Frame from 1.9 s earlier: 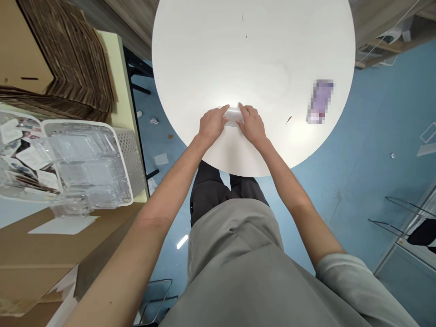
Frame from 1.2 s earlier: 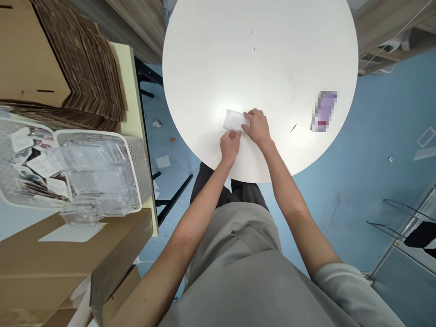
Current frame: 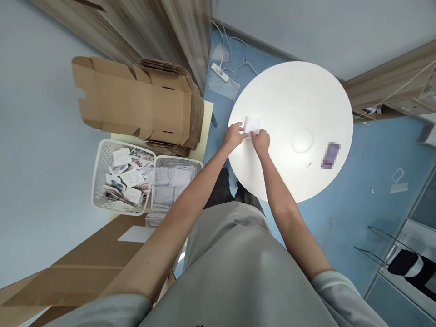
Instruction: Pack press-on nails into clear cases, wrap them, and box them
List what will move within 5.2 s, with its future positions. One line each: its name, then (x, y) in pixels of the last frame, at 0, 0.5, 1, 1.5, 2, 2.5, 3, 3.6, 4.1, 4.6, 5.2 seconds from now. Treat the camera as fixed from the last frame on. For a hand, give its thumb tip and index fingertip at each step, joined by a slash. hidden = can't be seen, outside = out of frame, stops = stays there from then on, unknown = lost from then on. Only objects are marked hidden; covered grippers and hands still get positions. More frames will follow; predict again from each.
small brown cardboard mailer box: (135, 100) (135, 100) (138, 99) (131, 95) (234, 58) (278, 144) (272, 151) (276, 157) stops
left hand: (245, 136)/(244, 125) (189, 132)/(182, 122) (181, 131)/(185, 131) (165, 127)/(167, 122) (242, 156)/(243, 140) (263, 170)/(272, 168) (259, 179)/(266, 177) (261, 176)/(265, 176) (262, 178)/(265, 179) (260, 173)/(264, 158) (264, 168)/(257, 161)
right hand: (253, 133)/(253, 136) (203, 141)/(202, 127) (197, 143)/(189, 130) (197, 140)/(194, 139) (220, 154)/(217, 140) (298, 174)/(293, 171) (290, 163)/(294, 156) (291, 168)/(290, 166) (283, 165)/(289, 156) (275, 184)/(288, 162) (275, 183)/(286, 162)

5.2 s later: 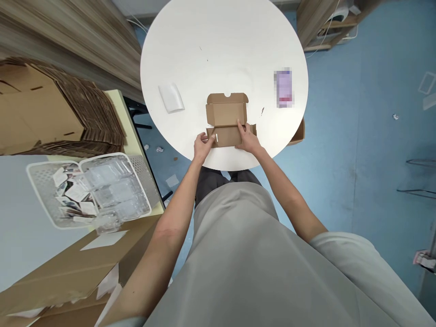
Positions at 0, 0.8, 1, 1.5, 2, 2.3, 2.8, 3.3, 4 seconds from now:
white foam-wrapped nail case: (171, 97) (171, 97) (171, 97) (171, 97) (171, 97) (171, 97) (171, 97) (170, 94) (201, 153)
small brown cardboard mailer box: (228, 121) (229, 123) (229, 127) (228, 125) (230, 123) (230, 128) (231, 131) stops
left hand: (213, 136)/(206, 132) (215, 140)/(216, 137) (215, 140)/(216, 138) (215, 140)/(217, 137) (217, 140)/(217, 136) (216, 140)/(217, 137) (200, 132)/(198, 130) (181, 104)/(165, 103) (197, 154)/(191, 149)
right hand: (235, 148)/(236, 119) (238, 139)/(244, 119) (252, 136)/(256, 132) (239, 139)/(241, 139) (241, 135)/(245, 137) (245, 137)/(245, 141) (242, 136)/(249, 147) (256, 144)/(260, 157) (235, 139)/(237, 144)

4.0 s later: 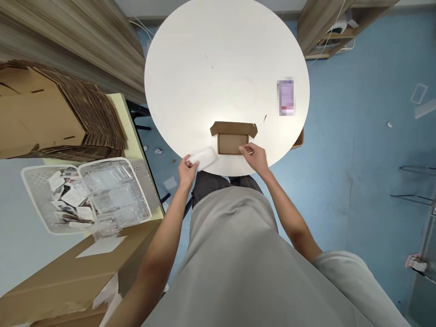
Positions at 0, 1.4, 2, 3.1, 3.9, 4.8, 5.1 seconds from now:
white foam-wrapped nail case: (202, 158) (233, 143) (234, 145) hidden hidden hidden hidden
small brown cardboard mailer box: (233, 138) (233, 134) (233, 135) (232, 150) stops
left hand: (199, 160)/(192, 154) (229, 144)/(225, 144) (222, 132)/(215, 118) unknown
right hand: (238, 146)/(240, 151) (238, 143)/(240, 146) (245, 131)/(247, 129) (248, 166)/(247, 161) (248, 160)/(248, 167) (251, 152)/(250, 163) (249, 148)/(250, 159)

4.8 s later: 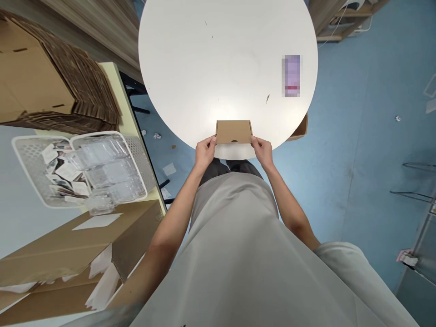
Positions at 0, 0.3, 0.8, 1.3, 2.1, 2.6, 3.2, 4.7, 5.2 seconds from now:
small brown cardboard mailer box: (234, 132) (231, 133) (231, 137) (231, 138) (232, 138) (247, 146) (294, 163) (305, 111) (290, 113)
left hand: (216, 136)/(220, 140) (213, 131)/(214, 143) (216, 129)/(215, 139) (216, 139)/(214, 138) (218, 136)/(213, 130) (230, 149)/(228, 146) (276, 166)/(272, 160) (302, 114)/(298, 112) (292, 116)/(286, 109)
right hand: (250, 133)/(249, 146) (248, 128)/(249, 141) (247, 133)/(248, 142) (249, 139)/(248, 142) (248, 138)/(245, 133) (261, 145)/(258, 142) (301, 166)/(300, 165) (299, 125)/(300, 127) (286, 120)/(285, 121)

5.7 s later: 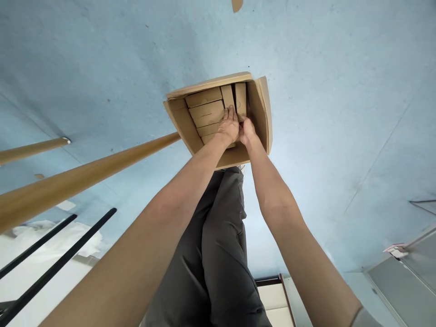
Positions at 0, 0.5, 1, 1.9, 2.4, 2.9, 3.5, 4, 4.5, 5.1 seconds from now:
left hand: (243, 129)/(239, 112) (226, 228)/(231, 212) outside unknown

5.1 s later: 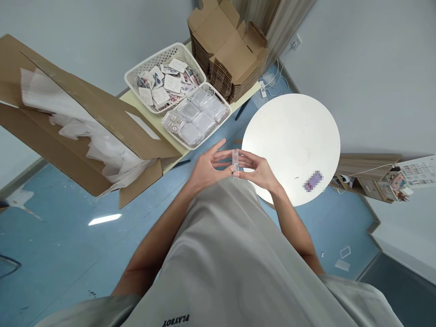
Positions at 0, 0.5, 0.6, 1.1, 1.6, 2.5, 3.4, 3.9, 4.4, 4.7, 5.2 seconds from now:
clear hinged plastic case: (236, 161) (230, 165) (231, 166) (233, 155) (249, 158) (283, 150) (263, 140) (251, 135) hidden hidden hidden
press-on nail cards: hidden hidden hidden hidden hidden hidden hidden hidden (173, 85) (168, 80) (191, 84)
left hand: (240, 169)/(230, 138) (234, 172)/(229, 145) (230, 171)/(228, 145) (215, 142)/(228, 146) (237, 157)/(235, 143) (262, 144)/(255, 143) (228, 137)/(225, 139) (193, 117)/(196, 117) (172, 117)/(179, 114) (174, 116)/(182, 114) (186, 115)/(186, 114)
right hand: (231, 176)/(231, 149) (230, 179)/(229, 154) (234, 178)/(230, 155) (238, 148)/(236, 155) (246, 147)/(243, 151) (272, 152)/(268, 154) unknown

